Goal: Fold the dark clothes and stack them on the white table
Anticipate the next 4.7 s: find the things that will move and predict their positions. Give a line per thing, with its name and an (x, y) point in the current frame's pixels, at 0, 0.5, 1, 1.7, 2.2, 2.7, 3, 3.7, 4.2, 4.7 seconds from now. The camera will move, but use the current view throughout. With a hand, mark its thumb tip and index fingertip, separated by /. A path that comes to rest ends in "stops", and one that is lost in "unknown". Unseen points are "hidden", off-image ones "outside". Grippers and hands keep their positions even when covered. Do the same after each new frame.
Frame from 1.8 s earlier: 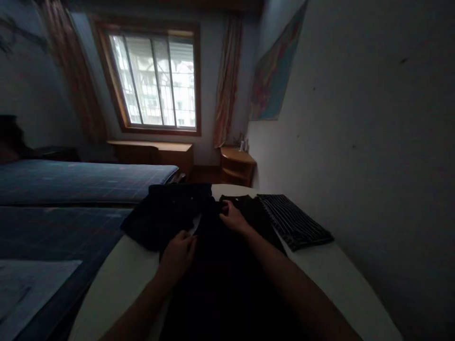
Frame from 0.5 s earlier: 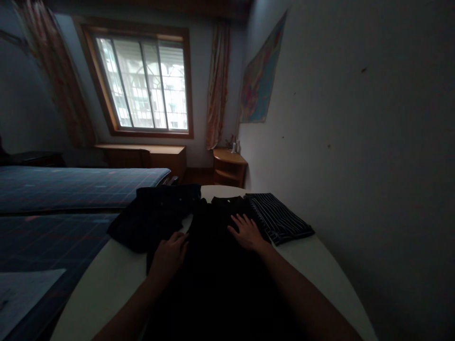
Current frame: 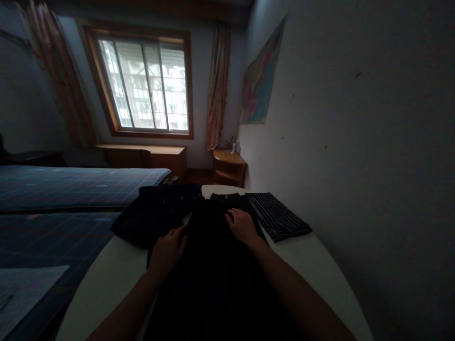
black shirt: (215, 260) (214, 264) (217, 258) (212, 251) (212, 252) (210, 256) (211, 258) (210, 254) (211, 251) (212, 250)
left hand: (184, 236)/(186, 227) (183, 238)/(188, 235) (188, 242)/(198, 232) (187, 239)/(196, 233) (187, 238)/(190, 234) (177, 238)/(184, 229) (177, 239)/(185, 236) (181, 238)/(185, 235) (182, 239)/(186, 234) (182, 239)/(189, 235)
right hand: (226, 216)/(228, 211) (219, 272)/(216, 247) (202, 218)/(202, 210) (203, 198)/(202, 196) (202, 209)/(207, 196) (190, 249)/(190, 235) (190, 241)/(191, 238) (192, 223)/(195, 213) (204, 202)/(202, 197) (199, 200)/(199, 195)

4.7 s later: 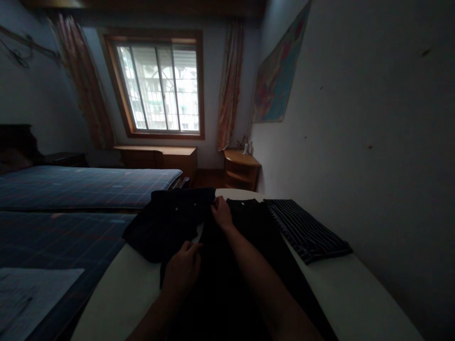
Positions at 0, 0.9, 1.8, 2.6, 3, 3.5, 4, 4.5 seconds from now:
black shirt: (229, 267) (249, 274) (254, 266) (254, 262) (253, 266) (251, 265) (249, 261) (249, 259)
left hand: (196, 253)/(203, 247) (236, 250)/(237, 247) (255, 284)/(254, 259) (259, 289)/(252, 257) (258, 287)/(248, 254) (242, 269)/(239, 243) (229, 257)/(234, 257) (227, 250)/(233, 247)
right hand: (213, 207)/(212, 202) (225, 208)/(223, 198) (223, 205)/(226, 202) (236, 200)/(233, 198) (245, 233)/(247, 220) (240, 235)/(245, 221) (230, 219)/(234, 219) (232, 222)/(233, 211)

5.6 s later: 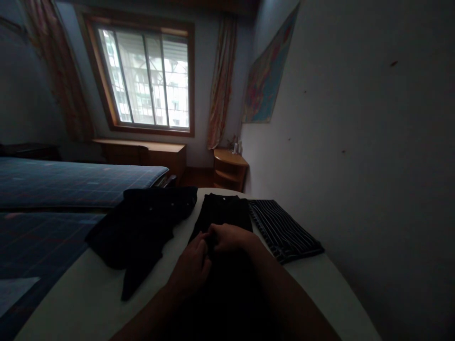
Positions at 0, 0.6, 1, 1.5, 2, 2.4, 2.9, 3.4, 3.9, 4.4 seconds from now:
left hand: (205, 256)/(211, 253) (214, 268)/(220, 243) (212, 271)/(221, 244) (214, 268)/(220, 244) (214, 264)/(220, 247) (211, 250)/(216, 250) (218, 255)/(218, 240) (213, 252)/(212, 237) (217, 262)/(219, 242) (217, 262)/(220, 242)
right hand: (214, 252)/(209, 237) (213, 222)/(216, 220) (214, 214)/(216, 207) (218, 208)/(216, 204) (227, 234)/(224, 234) (216, 239)/(219, 243) (222, 236)/(225, 240) (220, 239)/(222, 239) (226, 236)/(226, 235) (231, 244)/(231, 241)

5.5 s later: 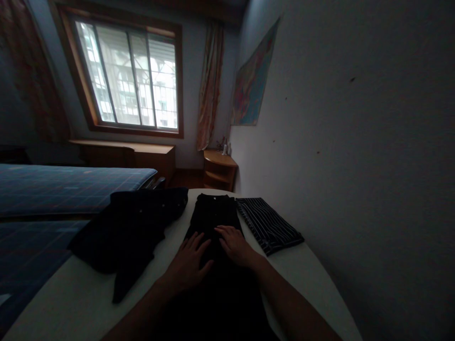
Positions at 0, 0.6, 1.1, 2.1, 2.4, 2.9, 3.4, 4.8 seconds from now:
black shirt: (215, 260) (216, 273) (215, 265) (215, 263) (216, 261) (217, 260) (216, 260) (217, 251)
left hand: (212, 261)/(210, 241) (215, 258)/(221, 246) (218, 272)/(227, 254) (219, 273)/(225, 248) (217, 274)/(228, 247) (217, 278)/(230, 249) (217, 279)/(228, 250) (204, 248)/(210, 237)
right hand: (220, 239)/(214, 228) (223, 245)/(216, 238) (234, 206)/(228, 203) (209, 205)/(213, 206) (194, 206)/(199, 204) (193, 201)/(195, 203) (193, 217)/(188, 211) (207, 210)/(208, 204)

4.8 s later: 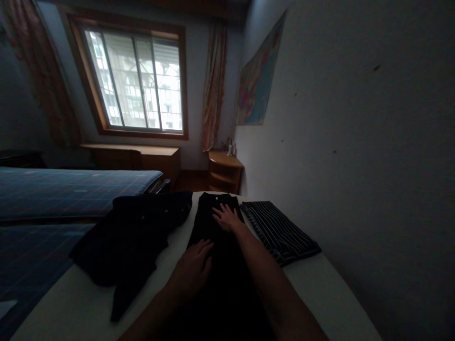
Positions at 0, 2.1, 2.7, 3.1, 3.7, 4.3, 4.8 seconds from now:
black shirt: (223, 260) (222, 310) (223, 315) (223, 300) (217, 278) stops
right hand: (212, 215)/(213, 208) outside outside (218, 276)/(217, 264) (214, 235)/(217, 234) (213, 232)/(214, 226) (226, 238)/(220, 233)

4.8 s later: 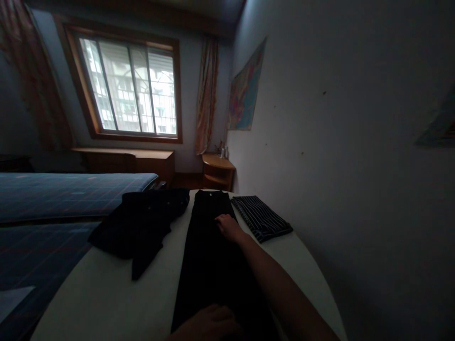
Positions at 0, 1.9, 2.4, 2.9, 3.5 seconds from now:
black shirt: (213, 255) (217, 260) (217, 261) (221, 272) (219, 267)
left hand: outside/(242, 340) outside outside outside outside/(266, 322)
right hand: (219, 225)/(214, 221) (224, 264)/(221, 245) (224, 269)/(219, 250) (230, 260)/(224, 257) (227, 247)/(222, 244)

